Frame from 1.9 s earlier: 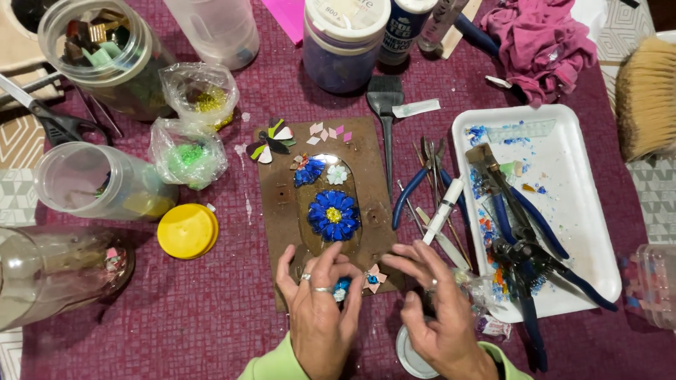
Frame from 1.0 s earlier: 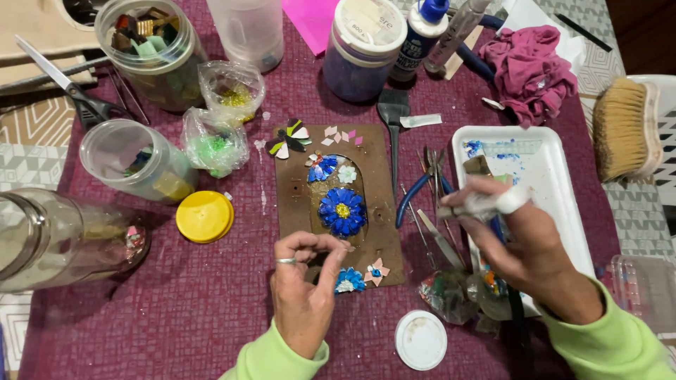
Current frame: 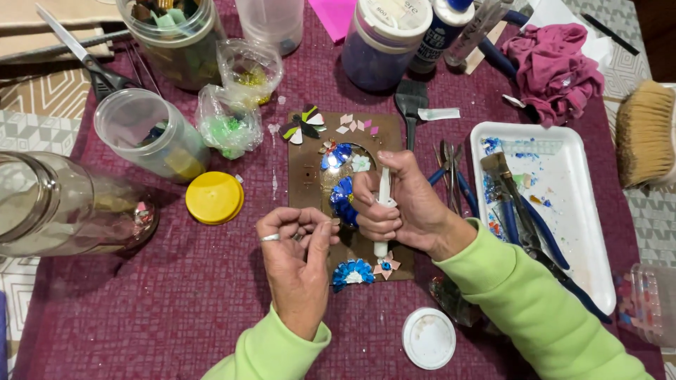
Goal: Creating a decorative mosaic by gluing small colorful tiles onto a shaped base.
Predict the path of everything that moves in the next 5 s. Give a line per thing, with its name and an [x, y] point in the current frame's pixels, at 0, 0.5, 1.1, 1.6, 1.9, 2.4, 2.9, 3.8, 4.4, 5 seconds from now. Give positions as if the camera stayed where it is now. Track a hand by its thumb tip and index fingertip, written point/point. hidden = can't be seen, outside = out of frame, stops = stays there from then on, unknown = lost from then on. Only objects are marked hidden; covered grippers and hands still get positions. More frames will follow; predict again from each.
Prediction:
white plastic syringe: [383, 209] [381, 213] [382, 215] [381, 213] [382, 213] [382, 212] [384, 211] [382, 209] [430, 171] [458, 216]
tiny pale pink tile: [335, 222] [334, 220] [335, 220] [334, 220] [335, 219] [334, 219] [336, 218] [336, 218] [345, 225] [390, 262]
left hand: [328, 228]/[299, 213] [327, 227]/[298, 212] [328, 226]/[299, 211] [328, 226]/[299, 211] [328, 225]/[299, 210] [329, 226]/[300, 211] [329, 225]/[299, 211] [329, 225]/[300, 212] [336, 231]/[306, 216] [382, 256]/[360, 231]
right hand: [384, 151]/[377, 203] [379, 160]/[371, 206] [377, 162]/[371, 208] [379, 161]/[372, 207] [378, 162]/[372, 207] [380, 159]/[371, 204] [382, 156]/[369, 200] [382, 149]/[367, 194] [444, 149]/[423, 151] [475, 226]/[485, 195]

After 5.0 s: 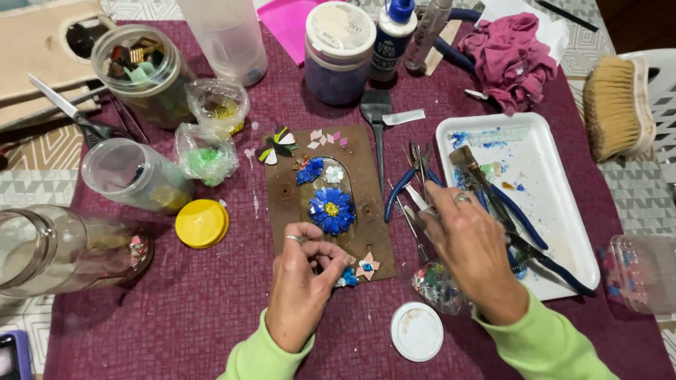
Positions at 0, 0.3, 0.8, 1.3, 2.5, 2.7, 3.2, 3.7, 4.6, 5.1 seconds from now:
left hand: [344, 255]/[320, 234] [352, 254]/[329, 235] [350, 250]/[331, 236] [348, 252]/[331, 232] [349, 254]/[334, 223] [349, 254]/[333, 224] [350, 254]/[334, 224] [351, 253]/[337, 225] [327, 254]/[321, 224] [328, 256]/[324, 226]
right hand: [428, 217]/[433, 186] [436, 271]/[437, 240] [390, 281]/[410, 224] [385, 285]/[399, 223] unknown

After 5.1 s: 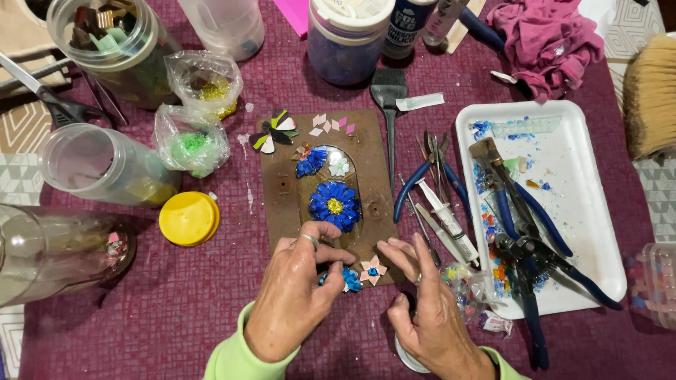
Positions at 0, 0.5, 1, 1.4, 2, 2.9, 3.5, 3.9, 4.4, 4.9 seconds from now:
left hand: [336, 265]/[332, 231] [337, 265]/[333, 234] [341, 267]/[336, 238] [342, 269]/[339, 241] [343, 270]/[341, 243] [343, 272]/[344, 242] [343, 271]/[343, 243] [343, 271]/[345, 242] [343, 271]/[347, 244] [343, 273]/[342, 239]

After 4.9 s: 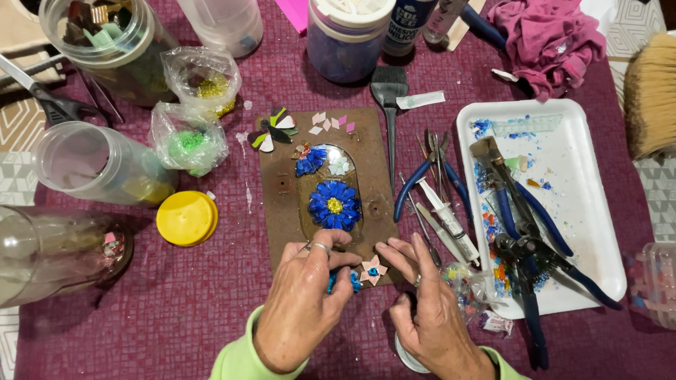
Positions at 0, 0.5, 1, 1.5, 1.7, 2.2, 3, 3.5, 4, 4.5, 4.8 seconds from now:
right hand: [403, 296]/[418, 233] [403, 297]/[418, 233] [403, 296]/[417, 232] [403, 296]/[417, 233] [403, 295]/[418, 232] [403, 296]/[418, 233] [403, 296]/[418, 233] [403, 296]/[417, 233] [401, 294]/[419, 233] [448, 292]/[449, 251] [489, 205]/[482, 189]

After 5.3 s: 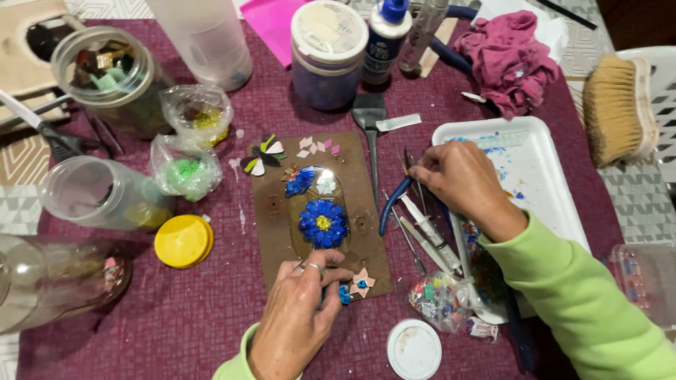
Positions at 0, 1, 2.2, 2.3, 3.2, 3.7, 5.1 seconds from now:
metal tweezers: [416, 183] [374, 225] [369, 263] [369, 262] [367, 264] [367, 265] [377, 261]
left hand: [332, 287]/[334, 262] [334, 289]/[336, 262] [333, 291]/[341, 274] [333, 291]/[340, 274] [329, 287]/[334, 257] [322, 288]/[333, 258] [333, 329]/[326, 321]
right hand: [412, 169]/[423, 168] [409, 244]/[378, 210] [393, 271]/[368, 256] [393, 271]/[368, 256] [393, 273]/[367, 255] [396, 273]/[367, 251] [422, 366]/[431, 361]

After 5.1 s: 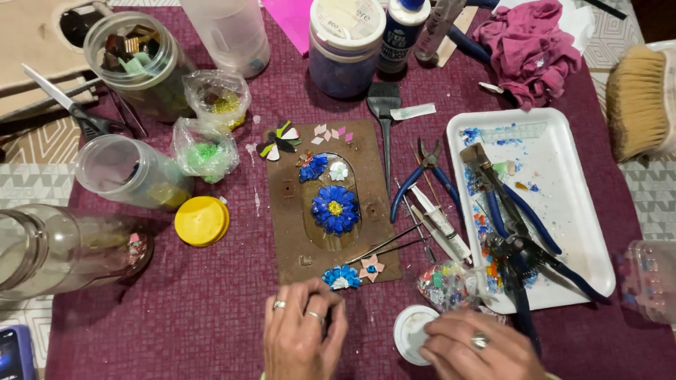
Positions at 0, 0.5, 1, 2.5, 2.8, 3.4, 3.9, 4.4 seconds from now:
left hand: [339, 306]/[332, 297] [363, 295]/[348, 273] [362, 291]/[354, 269] [366, 286]/[358, 263] [365, 285]/[357, 265] stops
right hand: [425, 345]/[434, 341] [400, 315]/[408, 308] [431, 309]/[442, 306] [414, 297]/[419, 288] [412, 298]/[418, 288] [409, 300]/[415, 291] stops

